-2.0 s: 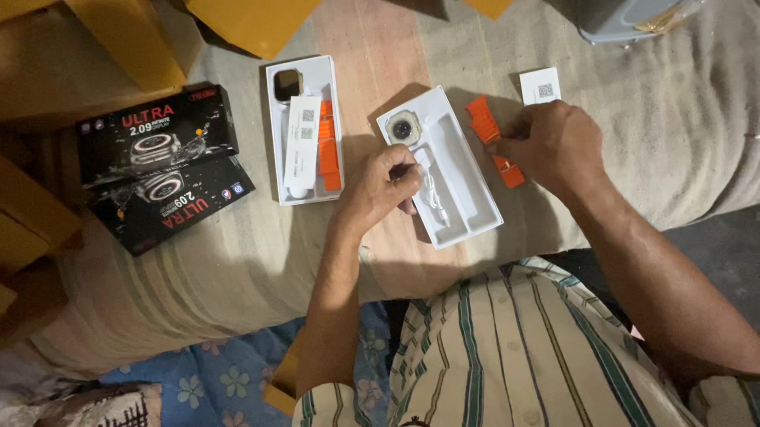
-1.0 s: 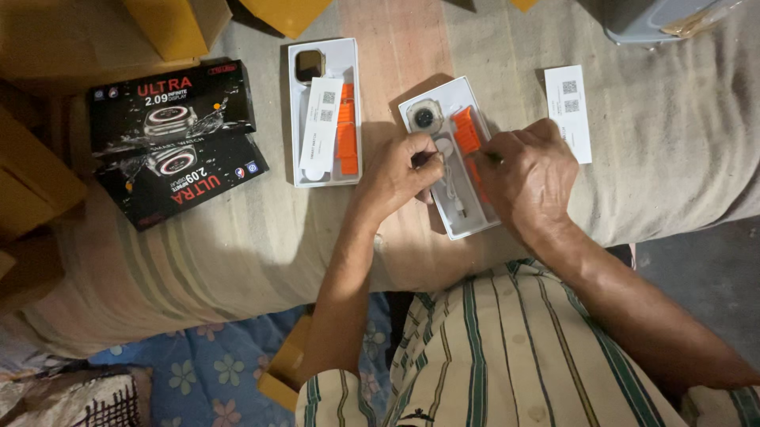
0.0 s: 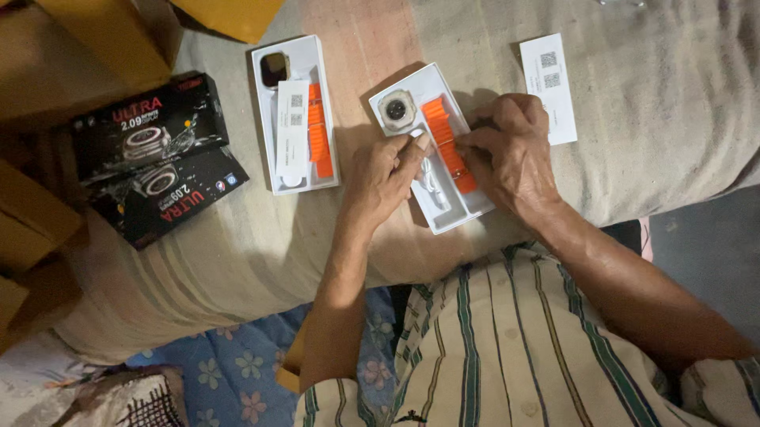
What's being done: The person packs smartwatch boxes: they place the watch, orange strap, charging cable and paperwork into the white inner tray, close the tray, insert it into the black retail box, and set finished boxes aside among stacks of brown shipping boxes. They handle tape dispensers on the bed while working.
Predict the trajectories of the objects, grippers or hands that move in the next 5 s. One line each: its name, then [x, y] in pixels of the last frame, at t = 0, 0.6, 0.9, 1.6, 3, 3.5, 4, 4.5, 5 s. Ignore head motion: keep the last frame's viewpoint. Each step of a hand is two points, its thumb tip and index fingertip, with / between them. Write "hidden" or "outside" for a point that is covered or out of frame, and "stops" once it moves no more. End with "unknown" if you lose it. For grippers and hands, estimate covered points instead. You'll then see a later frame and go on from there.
orange watch strap: [449, 145] [447, 147] [449, 147] [451, 144] [453, 129] [450, 130] [445, 126] [442, 120] [509, 120]
left hand: [424, 137]/[429, 153] [396, 153]/[423, 144] [423, 164]/[424, 141] [446, 158]/[428, 139] [449, 176]/[439, 150] [450, 196]/[441, 171] [446, 184]/[438, 165] [443, 176]/[440, 161] [418, 182]/[378, 151]
right hand: [469, 155]/[459, 140] [455, 161]/[452, 145] [456, 161]/[453, 148] [464, 167]/[472, 156] [464, 186]/[477, 170] [463, 190]/[471, 175] [462, 190]/[468, 171] [465, 187]/[468, 170] [462, 199]/[458, 164]

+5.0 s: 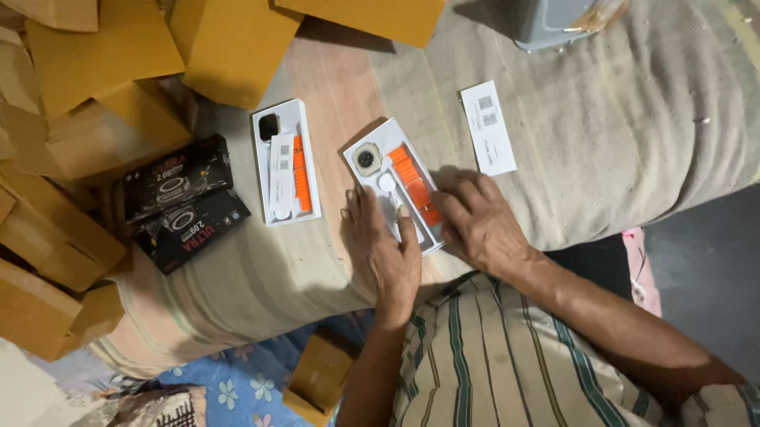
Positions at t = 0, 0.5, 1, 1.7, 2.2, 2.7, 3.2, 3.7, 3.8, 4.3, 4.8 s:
white inner tray with silver smartwatch: [397, 190] [441, 159] [438, 161] [432, 161] [432, 161] [432, 161] [432, 161] [432, 161] [432, 161] [440, 160] [438, 168]
white paper leaflet with QR codes: [488, 129] [486, 115] [477, 109] stops
left hand: [403, 213]/[367, 187] [431, 193]/[422, 157] [462, 225]/[427, 187] [450, 222]/[427, 187] [455, 223]/[428, 189] [460, 226]/[430, 191] [463, 233]/[433, 205] [460, 230]/[429, 203] [459, 226]/[427, 199] [457, 182]/[454, 151] [448, 161]/[444, 121]
right hand: [446, 227]/[436, 194] [454, 222]/[482, 162] [447, 205]/[475, 141] [436, 199]/[472, 136] [434, 200]/[466, 135] [436, 183]/[462, 127] [413, 201]/[441, 126] [412, 198]/[439, 126] [414, 194]/[439, 126] [485, 214]/[498, 172] [462, 237]/[475, 198]

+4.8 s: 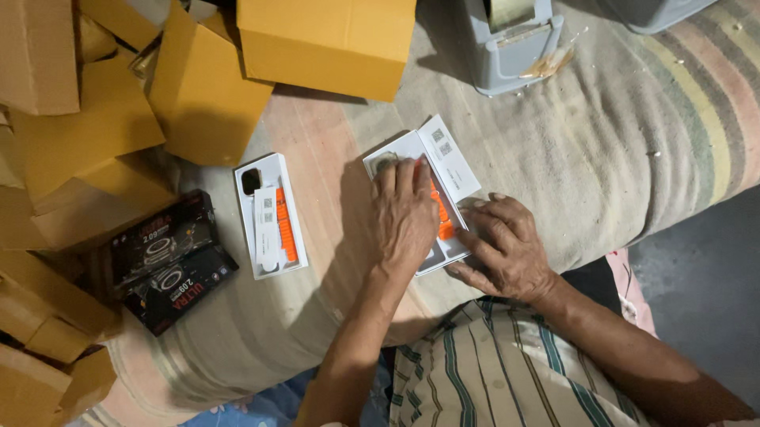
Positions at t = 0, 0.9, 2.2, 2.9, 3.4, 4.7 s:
left hand: [430, 195]/[421, 157] [442, 261]/[434, 226] [452, 262]/[445, 228] [451, 263]/[432, 220] [463, 200]/[418, 166] [455, 176]/[402, 143]

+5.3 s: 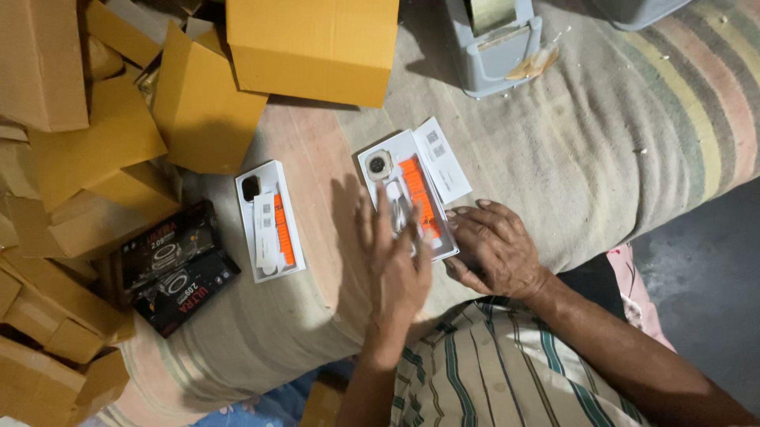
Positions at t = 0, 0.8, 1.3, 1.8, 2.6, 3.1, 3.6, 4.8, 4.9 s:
white inner tray with silver smartwatch: [407, 199] [407, 199] [407, 199] [407, 198] [409, 197] [417, 188] [423, 185] [431, 181] [433, 181]
left hand: [425, 229]/[415, 198] [456, 207]/[416, 174] [453, 192]/[414, 160] [451, 256]/[436, 223] [443, 271]/[399, 220] [436, 252]/[397, 216] [448, 252]/[409, 217] [453, 249]/[409, 218] [453, 246]/[408, 218]
right hand: [448, 261]/[453, 225] [448, 258]/[450, 232] [451, 260]/[452, 231] [450, 257]/[454, 225] [465, 266]/[458, 217] [429, 286]/[438, 199] [414, 234]/[431, 151] [384, 200]/[390, 133] [381, 202]/[394, 132]

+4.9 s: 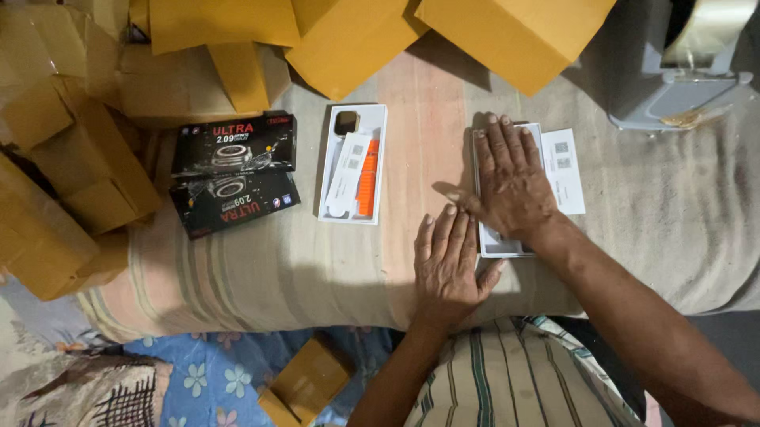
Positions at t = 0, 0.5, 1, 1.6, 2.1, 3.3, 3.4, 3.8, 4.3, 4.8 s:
white inner tray with silver smartwatch: [509, 191] [507, 190] [506, 187] [502, 182] [502, 182] [489, 178] [488, 179] [489, 186] [491, 190] [487, 184]
white paper leaflet with QR codes: [563, 172] [563, 172] [563, 172] [563, 172] [563, 172] [563, 172] [563, 172] [563, 172] [539, 154] [531, 218]
left hand: [503, 259]/[468, 217] [501, 258]/[469, 218] [486, 250]/[467, 208] [482, 254]/[462, 210] [483, 254]/[457, 211] [478, 258]/[470, 210] [480, 256]/[474, 209] [472, 259]/[468, 242] [477, 260]/[476, 239] [495, 253]/[492, 228]
right hand: [444, 191]/[484, 130] [446, 181]/[479, 126] [443, 246]/[471, 189] [552, 238]/[588, 194] [509, 256]/[533, 208] [493, 258]/[514, 208] [486, 254]/[506, 207] [495, 257]/[507, 223] [525, 187]/[551, 152] [532, 239]/[526, 238]

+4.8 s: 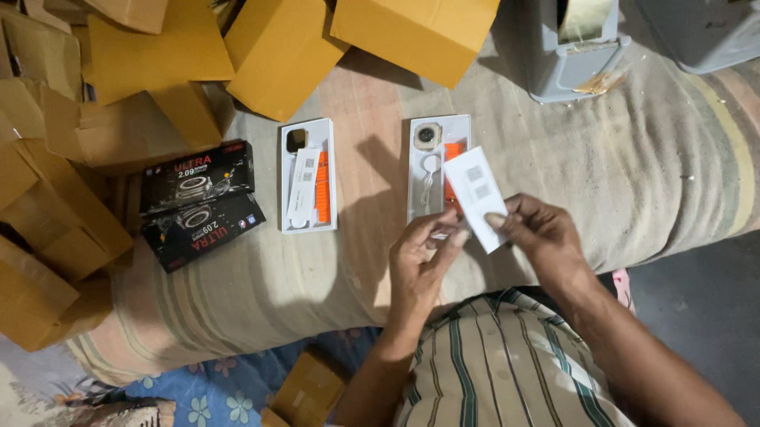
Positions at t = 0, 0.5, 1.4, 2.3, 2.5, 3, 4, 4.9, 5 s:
orange watch strap: [451, 170] [451, 170] [478, 173] [481, 184] [481, 184] [481, 184] [481, 184] hidden hidden
white inner tray with silver smartwatch: [441, 176] [441, 176] [458, 172] [487, 168] [487, 168] [487, 168] [487, 168] hidden hidden
white paper leaflet with QR codes: [480, 199] [434, 172] [458, 159] [473, 164] [473, 164] [473, 164] [473, 164] hidden hidden
black ULTRA retail box lid: [197, 178] [197, 178] [197, 178] [201, 176] [190, 175] [339, 197] [453, 145] [477, 167] [478, 166]
left hand: [459, 239]/[452, 216] [421, 178]/[415, 175] [467, 205]/[445, 117] [263, 189]/[239, 160] [225, 179]/[216, 158] [255, 217]/[247, 216] [432, 192]/[435, 103] [462, 209]/[474, 144] [469, 208]/[476, 144]
right hand: [492, 221]/[488, 221] [496, 223]/[489, 223] [493, 236]/[485, 234] [509, 227]/[504, 224] [509, 230]/[502, 224] [480, 253]/[485, 209] [455, 291]/[446, 277] [477, 247]/[468, 214] [475, 252]/[464, 226]

